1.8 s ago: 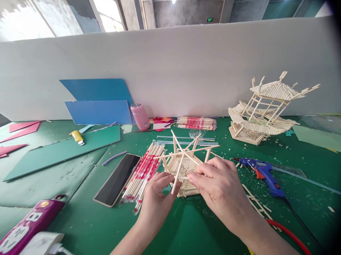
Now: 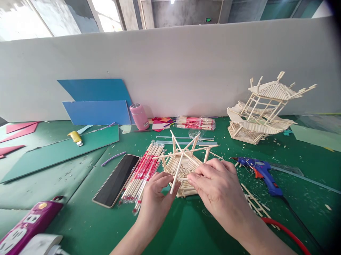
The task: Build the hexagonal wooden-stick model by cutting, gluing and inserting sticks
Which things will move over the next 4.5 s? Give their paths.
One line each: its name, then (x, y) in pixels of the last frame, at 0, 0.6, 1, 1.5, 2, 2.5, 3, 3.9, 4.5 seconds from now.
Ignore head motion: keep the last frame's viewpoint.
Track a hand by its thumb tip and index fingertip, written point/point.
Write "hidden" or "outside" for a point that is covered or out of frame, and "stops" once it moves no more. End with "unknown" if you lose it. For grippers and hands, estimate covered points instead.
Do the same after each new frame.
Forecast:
left hand: (181, 183)/(180, 188) (181, 183)/(181, 184) (180, 182)/(180, 192) (181, 182)/(180, 193) (181, 182)/(180, 193) (181, 182)/(177, 194) (178, 181)/(178, 191) (180, 181)/(180, 191) (181, 182)/(176, 194)
right hand: (195, 179)/(192, 184) (196, 180)/(192, 183) (193, 179)/(192, 184) (196, 178)/(194, 185) (197, 180)/(193, 186) (195, 179)/(193, 186) (202, 182)/(196, 170) (191, 180)/(191, 186) (190, 180)/(191, 185)

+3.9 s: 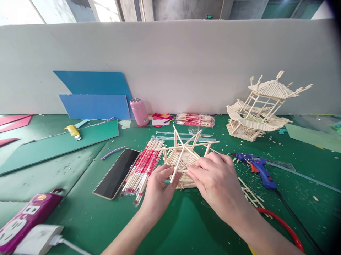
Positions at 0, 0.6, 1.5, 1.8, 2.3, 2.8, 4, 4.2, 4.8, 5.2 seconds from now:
short thin wooden stick: (185, 171) (185, 171) (185, 170) (185, 171) (185, 171) (192, 172) hidden hidden (199, 172) (194, 171)
left hand: (181, 173)/(181, 182) (182, 173)/(178, 185) (183, 174)/(181, 184) (183, 174)/(179, 185) (182, 173)/(180, 185) (180, 184)/(179, 167) (208, 177)/(209, 178) (208, 177)/(208, 177) (194, 176)/(197, 165) (178, 183)/(171, 170)
right hand: (192, 172)/(193, 178) (191, 171)/(192, 176) (192, 170)/(192, 177) (193, 171)/(192, 177) (193, 172)/(191, 177) (220, 184)/(228, 164) (210, 176)/(208, 181) (209, 175)/(208, 181) (207, 179)/(206, 169) (217, 181)/(218, 166)

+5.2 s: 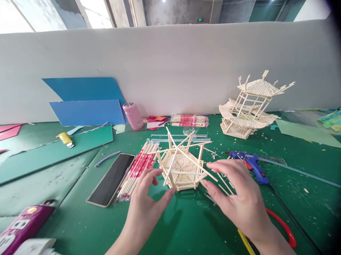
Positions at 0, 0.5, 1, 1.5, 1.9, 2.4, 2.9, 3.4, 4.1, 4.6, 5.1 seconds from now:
short thin wooden stick: (185, 173) (173, 173) (173, 172) (173, 173) (174, 173) (174, 172) (174, 173) (178, 173) (176, 174) (185, 172) (186, 178)
left hand: (171, 185)/(164, 173) (172, 176)/(173, 173) (173, 176)/(174, 175) (172, 175)/(174, 174) (173, 175)/(175, 173) (173, 175)/(174, 172) (172, 176)/(173, 173) (174, 175)/(175, 176) (173, 175)/(175, 177) (174, 180)/(173, 173) (176, 182)/(176, 170)
right hand: (207, 181)/(208, 167) (179, 174)/(177, 176) (180, 172)/(177, 178) (179, 173)/(176, 177) (181, 172)/(181, 178) (179, 170)/(181, 178) (179, 171)/(181, 179) (183, 173)/(182, 175) (183, 172)/(185, 180) (214, 163)/(207, 148) (206, 179)/(199, 171)

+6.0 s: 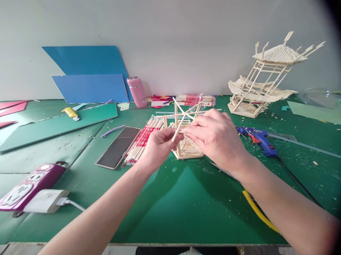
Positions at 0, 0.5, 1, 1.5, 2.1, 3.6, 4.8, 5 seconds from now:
short thin wooden stick: (184, 132) (183, 132) (183, 132) (182, 132) (190, 134) stops
left hand: (185, 136)/(188, 138) (187, 135)/(188, 139) (184, 136)/(185, 142) (185, 135)/(184, 144) (186, 136)/(186, 135) (184, 135)/(187, 137) (183, 134)/(184, 140) (183, 134)/(182, 142)
right hand: (189, 133)/(184, 132) (190, 132)/(184, 132) (190, 131)/(185, 133) (189, 132)/(185, 134) (195, 134)/(188, 125) (209, 132)/(204, 134) stops

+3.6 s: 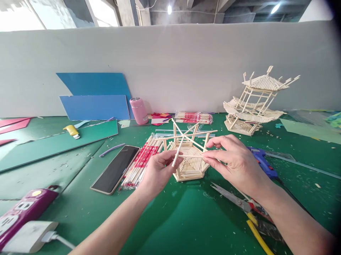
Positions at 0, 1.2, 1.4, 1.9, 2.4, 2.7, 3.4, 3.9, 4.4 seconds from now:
short thin wooden stick: (190, 157) (191, 155) (191, 156) (192, 156) (192, 156) (192, 156) (193, 156) (180, 156) (180, 155)
left hand: (185, 160)/(187, 161) (183, 158)/(184, 164) (183, 158)/(183, 166) (184, 160)/(186, 157) (185, 159)/(187, 162) (184, 158)/(187, 164) (186, 158)/(188, 165) (188, 158)/(190, 159) (187, 159)/(190, 159)
right hand: (208, 156)/(203, 158) (210, 156)/(204, 157) (210, 156)/(205, 158) (215, 159)/(207, 153) (210, 156)/(209, 161) (208, 159)/(209, 164) (209, 156)/(205, 149) (188, 156)/(182, 157) (186, 156)/(185, 159)

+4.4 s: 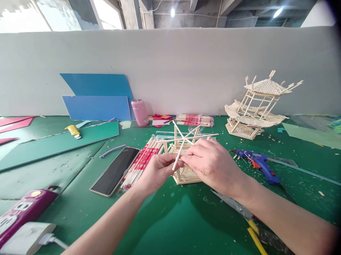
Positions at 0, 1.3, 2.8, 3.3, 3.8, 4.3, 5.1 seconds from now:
short thin wooden stick: (181, 159) (180, 159) (191, 160) (194, 161) (193, 160) stops
left hand: (188, 164)/(191, 163) (189, 163)/(190, 168) (189, 165)/(189, 163) (187, 161)/(188, 162) (188, 162)/(188, 169) (187, 163)/(187, 163) (188, 162)/(188, 168)
right hand: (187, 160)/(186, 163) (187, 161)/(186, 163) (199, 161)/(192, 157) (216, 164)/(208, 156) (215, 161)/(207, 162) (213, 162)/(207, 163) (202, 160)/(198, 162)

